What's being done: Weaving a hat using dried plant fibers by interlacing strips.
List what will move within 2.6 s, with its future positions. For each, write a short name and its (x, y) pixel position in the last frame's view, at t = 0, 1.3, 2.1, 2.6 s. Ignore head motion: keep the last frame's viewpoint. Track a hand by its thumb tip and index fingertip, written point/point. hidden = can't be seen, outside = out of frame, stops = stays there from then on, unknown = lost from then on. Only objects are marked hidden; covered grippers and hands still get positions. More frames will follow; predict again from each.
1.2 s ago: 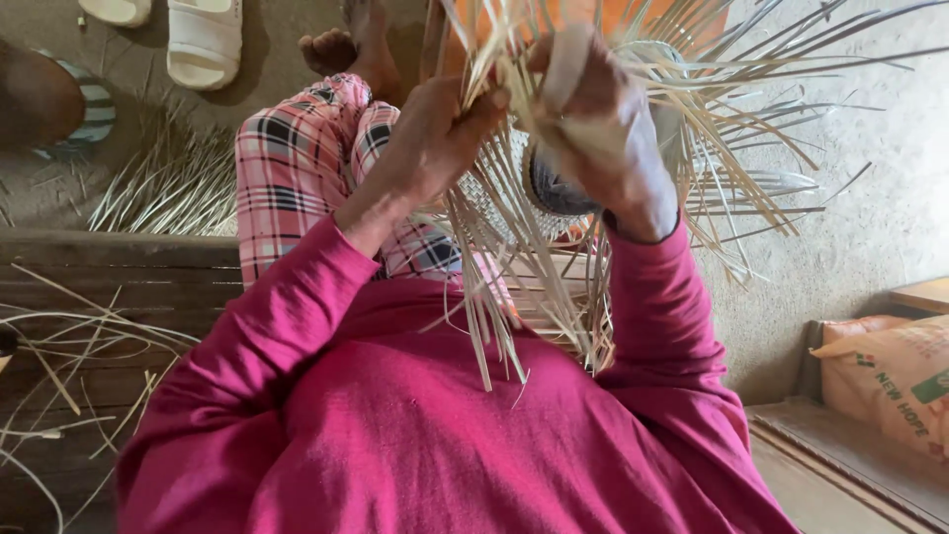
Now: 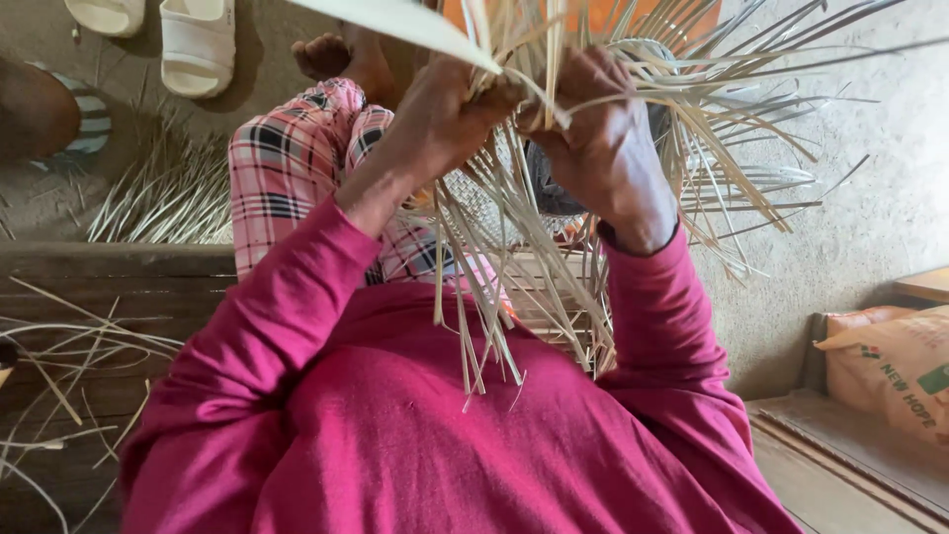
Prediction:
left hand: (519, 103)/(496, 124) (530, 106)/(509, 117) (500, 90)/(500, 82) (505, 98)/(452, 116)
right hand: (518, 103)/(537, 102) (532, 32)/(559, 78) (546, 108)/(553, 135) (479, 303)/(450, 270)

